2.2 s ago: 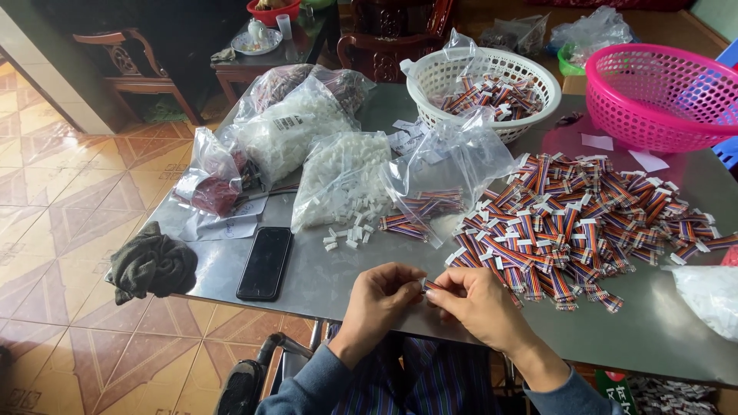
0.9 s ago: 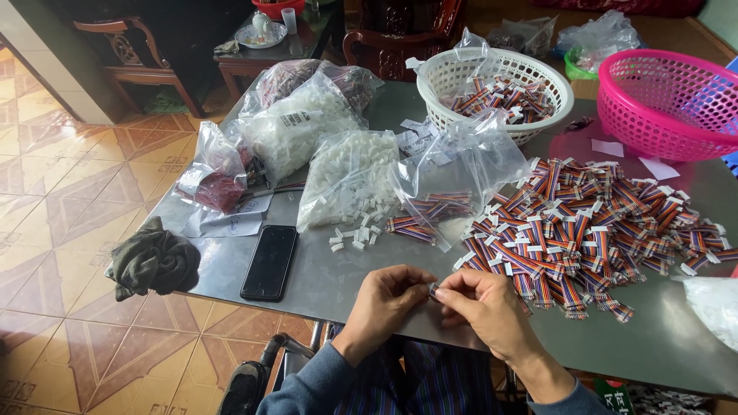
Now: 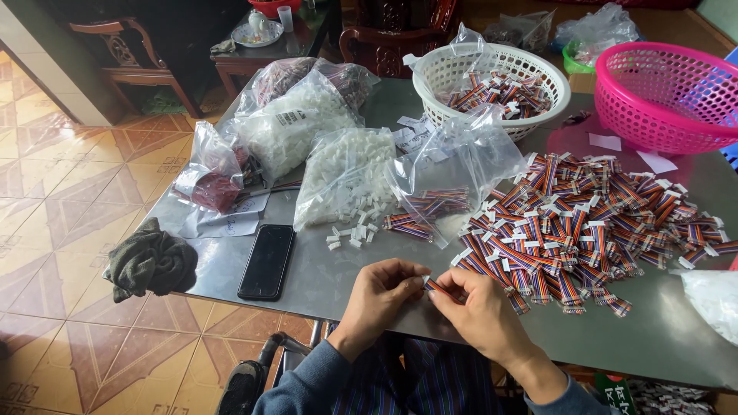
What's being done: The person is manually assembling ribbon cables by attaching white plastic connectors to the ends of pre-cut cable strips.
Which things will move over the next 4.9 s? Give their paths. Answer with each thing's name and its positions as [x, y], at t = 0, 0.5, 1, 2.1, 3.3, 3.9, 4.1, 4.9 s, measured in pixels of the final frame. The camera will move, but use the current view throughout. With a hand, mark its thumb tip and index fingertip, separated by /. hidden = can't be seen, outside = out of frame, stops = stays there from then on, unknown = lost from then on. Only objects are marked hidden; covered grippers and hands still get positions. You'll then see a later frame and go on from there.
multicolored ribbon cable: hidden hidden hidden hidden hidden [395, 257] [401, 262] [444, 302]
left hand: [421, 279]/[428, 274] [420, 277]/[428, 273] [428, 274]/[425, 288] [434, 272]/[428, 288] [410, 234]/[416, 226] [383, 267]/[387, 250] [406, 280]/[394, 260] [443, 322]/[427, 284]
right hand: [433, 294]/[436, 305] [432, 288]/[434, 294] [428, 286]/[424, 299] [438, 290]/[437, 302] [413, 295]/[411, 257] [419, 276]/[423, 239] [430, 270]/[433, 254] [437, 295]/[433, 299]

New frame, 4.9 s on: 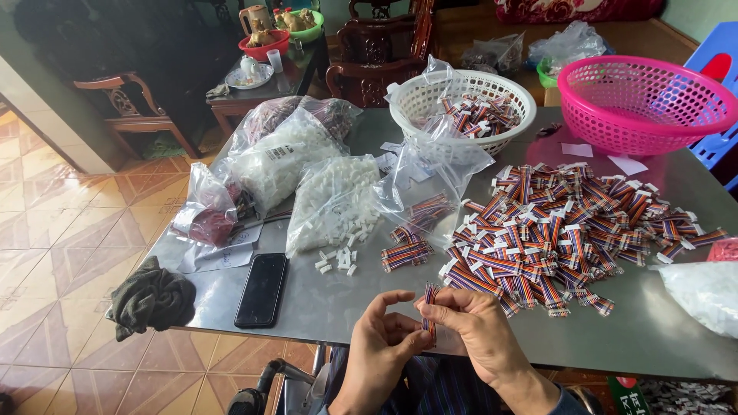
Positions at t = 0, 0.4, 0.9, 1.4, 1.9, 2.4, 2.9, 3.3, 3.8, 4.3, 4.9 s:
multicolored ribbon cable: [430, 315] [429, 325] [433, 339] [439, 345] [437, 331] [419, 311] [433, 299] [437, 297] [434, 301] [433, 305] [435, 308]
white plastic connector: hidden hidden hidden hidden hidden hidden hidden [402, 286] [420, 293] [421, 300] [423, 305]
left hand: [430, 333]/[414, 299] [423, 318]/[415, 303] [429, 311]/[422, 313] [423, 309]/[413, 316] [421, 300]/[415, 309] [407, 297]/[406, 312] [357, 269]/[351, 269] [398, 285]/[405, 288] [416, 290]/[423, 286] [417, 296]/[425, 292] [418, 307]/[423, 299]
right hand: [422, 308]/[419, 312] [418, 312]/[419, 322] [419, 321]/[423, 333] [418, 325]/[434, 338] [422, 314]/[426, 327] [410, 307]/[408, 321] [433, 298]/[430, 310] [431, 298]/[433, 309] [432, 304]/[430, 311] [431, 304]/[432, 320] [432, 308]/[432, 320]

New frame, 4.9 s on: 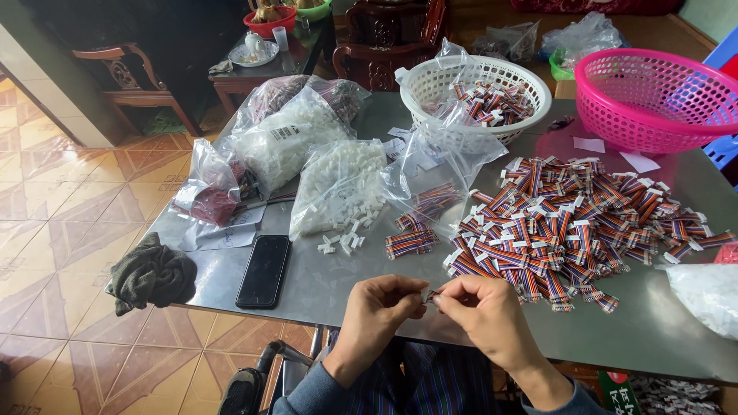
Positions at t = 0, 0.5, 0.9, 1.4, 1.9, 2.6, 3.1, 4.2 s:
multicolored ribbon cable: [441, 299] [438, 300] [435, 300] [437, 298] [427, 295] [443, 314] [468, 256] hidden
white plastic connector: [428, 295] [425, 294] [425, 295] [420, 290] hidden hidden [450, 263] hidden
left hand: [423, 297]/[429, 289] [421, 292]/[428, 289] [420, 294]/[429, 287] [416, 290]/[424, 285] [419, 282]/[417, 297] [418, 280]/[407, 299] [416, 271]/[406, 256] [398, 260]/[409, 254]
right hand: [437, 298]/[436, 310] [431, 304]/[432, 316] [430, 300]/[430, 312] [426, 302]/[423, 311] [420, 296]/[422, 311] [421, 293]/[418, 307] [450, 281]/[453, 284] [403, 296]/[410, 257]

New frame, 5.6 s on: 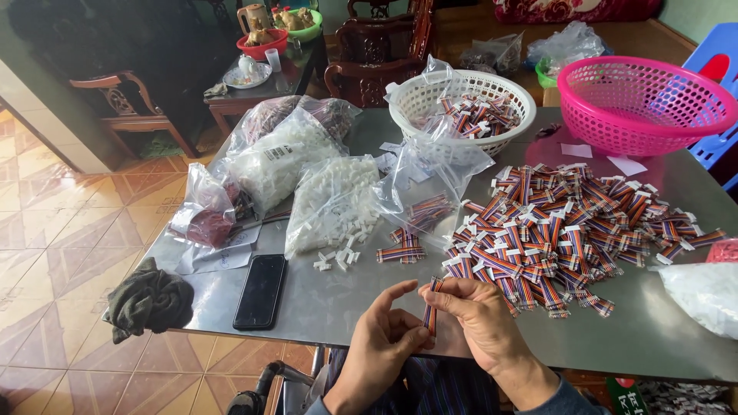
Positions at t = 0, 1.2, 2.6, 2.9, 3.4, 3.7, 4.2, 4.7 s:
left hand: [426, 330]/[417, 285] [414, 290]/[405, 301] [410, 287]/[417, 283] [413, 292]/[420, 285] [414, 297]/[421, 290] stops
right hand: [428, 297]/[425, 292] [414, 307]/[409, 304] [429, 302]/[425, 307] [429, 303]/[427, 311] [428, 305]/[432, 319] stops

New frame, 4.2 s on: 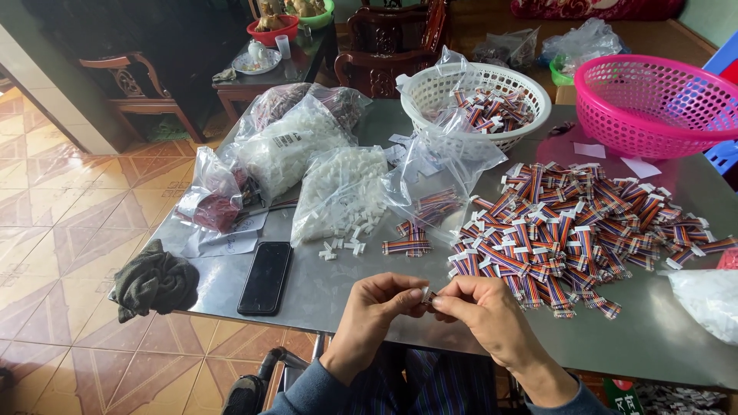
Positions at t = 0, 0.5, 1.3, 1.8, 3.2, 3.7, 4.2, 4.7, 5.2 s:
multicolored ribbon cable: [436, 299] [439, 295] [439, 294] [436, 294] [439, 313] [431, 303] [463, 283] hidden hidden
multicolored ribbon cable: hidden hidden hidden hidden hidden hidden hidden [403, 251] [422, 272]
left hand: [422, 292]/[427, 286] [420, 293]/[426, 287] [422, 289]/[428, 283] [419, 291]/[425, 283] [416, 284]/[412, 302] [422, 286]/[417, 303] [385, 251]/[396, 250] [394, 266]/[390, 248] [424, 287]/[411, 266]
right hand: [433, 301]/[434, 314] [437, 297]/[437, 310] [433, 299]/[435, 307] [429, 294]/[426, 305] [421, 294]/[418, 306] [423, 300]/[424, 310] [444, 291]/[448, 265] [433, 279]/[437, 269] [415, 288]/[411, 288]

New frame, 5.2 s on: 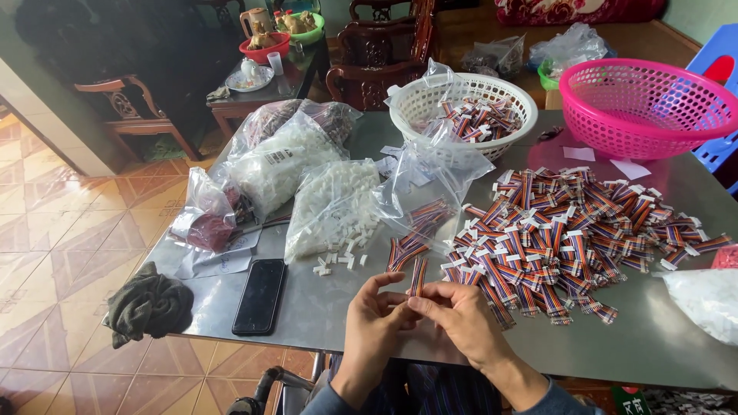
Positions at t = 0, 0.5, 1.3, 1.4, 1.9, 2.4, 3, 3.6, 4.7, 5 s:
multicolored ribbon cable: [416, 285] [421, 294] [423, 324] [424, 323] [425, 332] [430, 337] [421, 309] [431, 297] [431, 304] [431, 305]
left hand: [418, 300]/[405, 279] [424, 312]/[405, 268] [421, 298]/[416, 304] [419, 297]/[419, 304] [424, 303]/[415, 307] [424, 307]/[418, 312] [409, 297]/[403, 312] [364, 257]/[361, 255] [410, 294]/[419, 287] [410, 295]/[420, 289]
right hand: [410, 302]/[406, 302] [412, 307]/[407, 308] [414, 307]/[412, 313] [411, 308]/[412, 323] [412, 312]/[418, 328] [413, 320]/[414, 327] [412, 309]/[406, 312] [427, 296]/[429, 311] [427, 306]/[425, 315] [424, 306]/[424, 317]

